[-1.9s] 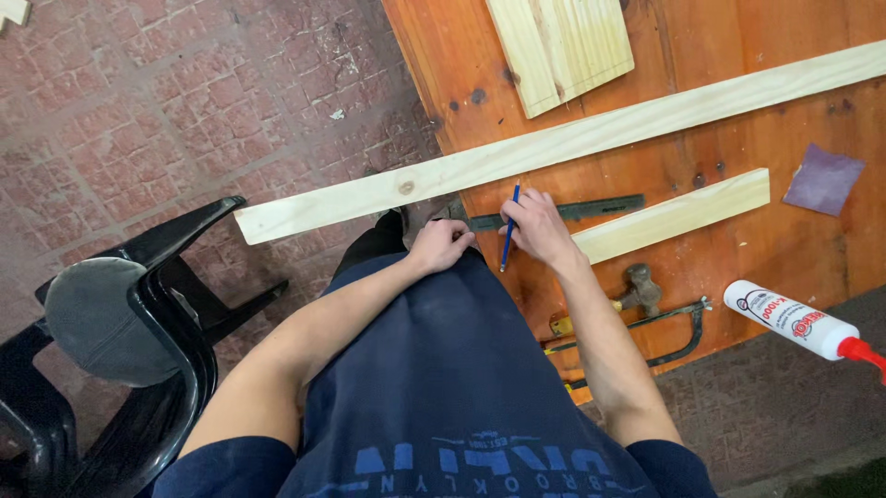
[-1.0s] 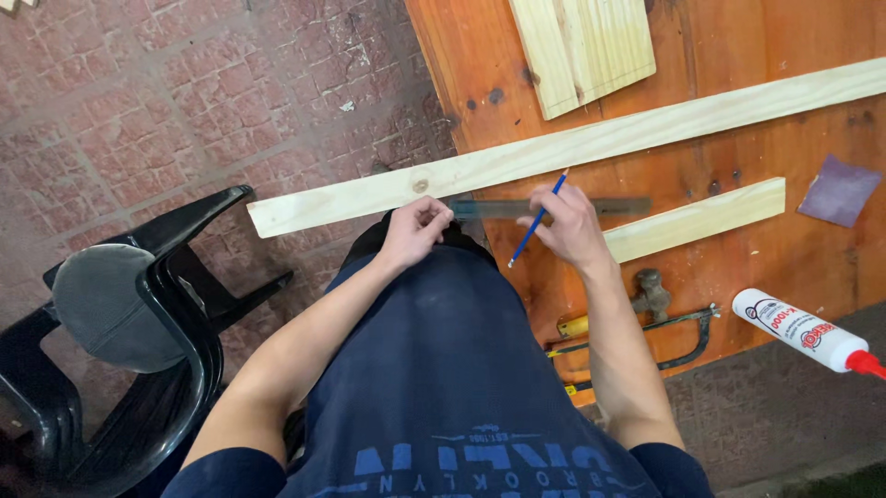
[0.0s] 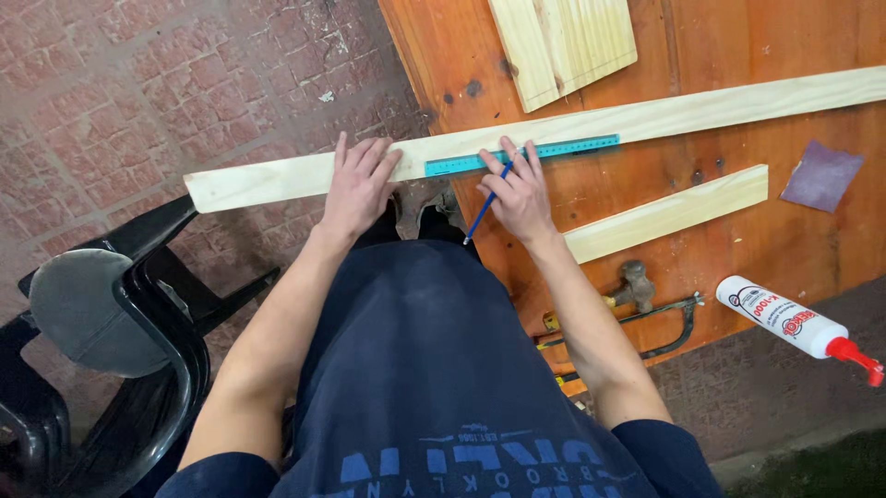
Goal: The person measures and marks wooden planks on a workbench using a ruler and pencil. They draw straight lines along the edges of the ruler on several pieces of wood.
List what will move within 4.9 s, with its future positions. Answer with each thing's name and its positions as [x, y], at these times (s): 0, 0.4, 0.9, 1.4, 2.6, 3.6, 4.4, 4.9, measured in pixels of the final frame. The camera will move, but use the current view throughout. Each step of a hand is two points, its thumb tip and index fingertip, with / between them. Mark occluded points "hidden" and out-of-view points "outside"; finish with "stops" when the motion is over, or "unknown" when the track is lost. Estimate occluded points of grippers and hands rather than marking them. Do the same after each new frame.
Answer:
blue pencil: [490, 198] [475, 198] [476, 195] [475, 194] [497, 183] stops
left hand: [399, 184]/[399, 152] [420, 182]/[418, 174] [418, 183]/[419, 170] [417, 184]/[419, 172] [416, 184]/[419, 172] [417, 169]/[419, 168] [418, 169]/[420, 169] [487, 170]/[488, 168]
right hand: [473, 184]/[483, 181] [459, 182]/[468, 179] [460, 178]/[469, 177] [459, 178]/[468, 176] [485, 163]/[495, 165] [486, 160]/[496, 163] stops

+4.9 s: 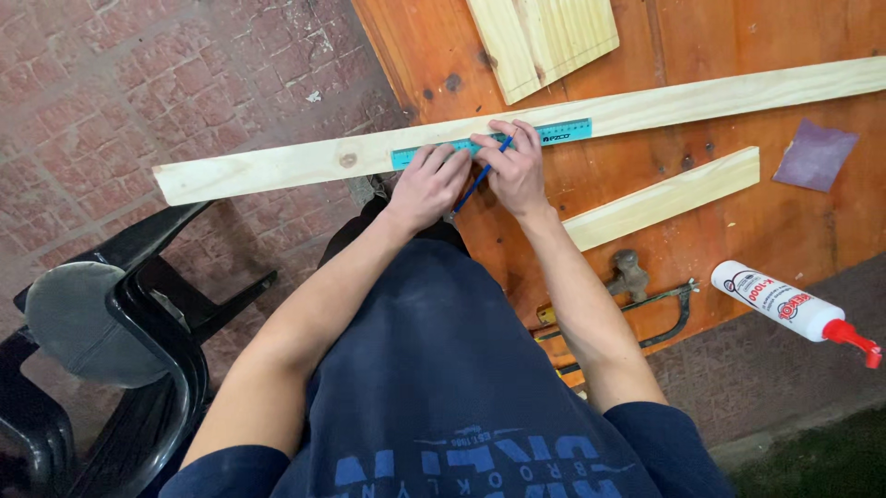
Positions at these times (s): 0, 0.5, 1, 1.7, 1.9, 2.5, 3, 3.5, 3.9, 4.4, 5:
blue pencil: [480, 177] [488, 174] [604, 119] [574, 125] [575, 124] [573, 124] [574, 123] [574, 125] [573, 125] [579, 122] [514, 149]
left hand: [466, 166]/[468, 163] [477, 158]/[478, 155] [472, 154]/[472, 155] [480, 154]/[493, 142] [484, 151]/[497, 141] [477, 152]/[502, 137] [478, 150]/[503, 138] [479, 150]/[502, 137] [480, 150]/[501, 138] [482, 158]/[498, 140] [441, 161]/[431, 134]
right hand: [469, 152]/[478, 156] [477, 149]/[484, 157] [571, 106]/[557, 100] [524, 128]/[530, 127] [523, 128]/[532, 126] [527, 128]/[531, 129] [527, 128]/[531, 128] [527, 128]/[530, 129] [527, 128]/[531, 128] [530, 126]/[535, 125] [467, 132]/[473, 135]

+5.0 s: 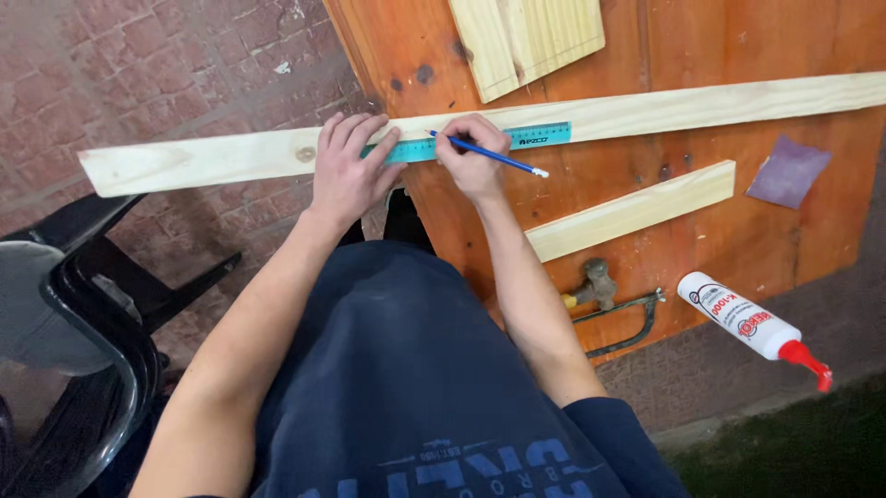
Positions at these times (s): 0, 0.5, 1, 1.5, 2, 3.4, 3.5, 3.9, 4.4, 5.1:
blue pencil: [487, 154] [486, 152] [488, 150] [488, 154] [492, 151] [542, 181] [552, 179] [527, 188] [461, 186] [462, 184]
turquoise ruler: [462, 145] [460, 145] [460, 145] [460, 145] [461, 144] [497, 142] [509, 140] stops
long wooden plank: [504, 129] [504, 129] [504, 129] [504, 129] [504, 129] [505, 129] [491, 128] [442, 131] [436, 133] [431, 133]
left hand: [408, 161]/[397, 131] [409, 162]/[398, 133] [409, 161]/[399, 132] [408, 161]/[399, 132] [408, 162]/[399, 133] [381, 167]/[386, 123] [370, 165]/[373, 119] [313, 173]/[311, 122] [385, 167]/[385, 116] [406, 182]/[409, 154]
right hand: [437, 132]/[444, 136] [437, 132]/[442, 134] [443, 129]/[447, 132] [442, 130]/[446, 134] [446, 128]/[450, 132] [520, 154]/[540, 140] [530, 149]/[553, 137] [505, 153]/[527, 141] [438, 157]/[443, 149] [442, 154]/[445, 151]

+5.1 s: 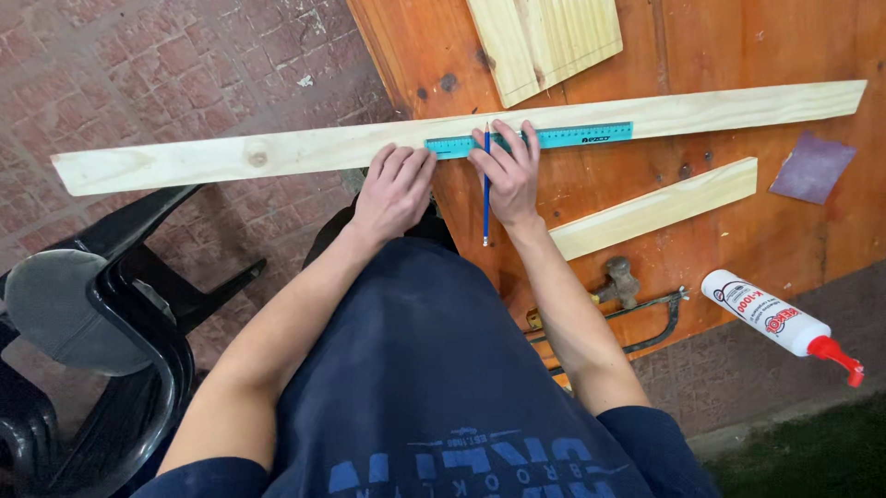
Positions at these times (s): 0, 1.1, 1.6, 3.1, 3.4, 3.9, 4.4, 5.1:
blue pencil: [486, 184] [487, 183] [488, 183] [551, 179] [570, 156] [618, 123] stops
left hand: [431, 183]/[435, 156] [425, 178]/[435, 156] [425, 175]/[447, 150] [449, 160]/[452, 149] [450, 160]/[461, 148] [450, 169]/[467, 148] [458, 169]/[471, 148] [465, 165]/[476, 145]
right hand: [466, 156]/[469, 153] [466, 155]/[470, 153] [465, 152]/[471, 151] [554, 148]/[529, 110] [535, 133]/[546, 123] [566, 119]/[573, 114] [571, 121]/[579, 121] [575, 129]/[581, 127]

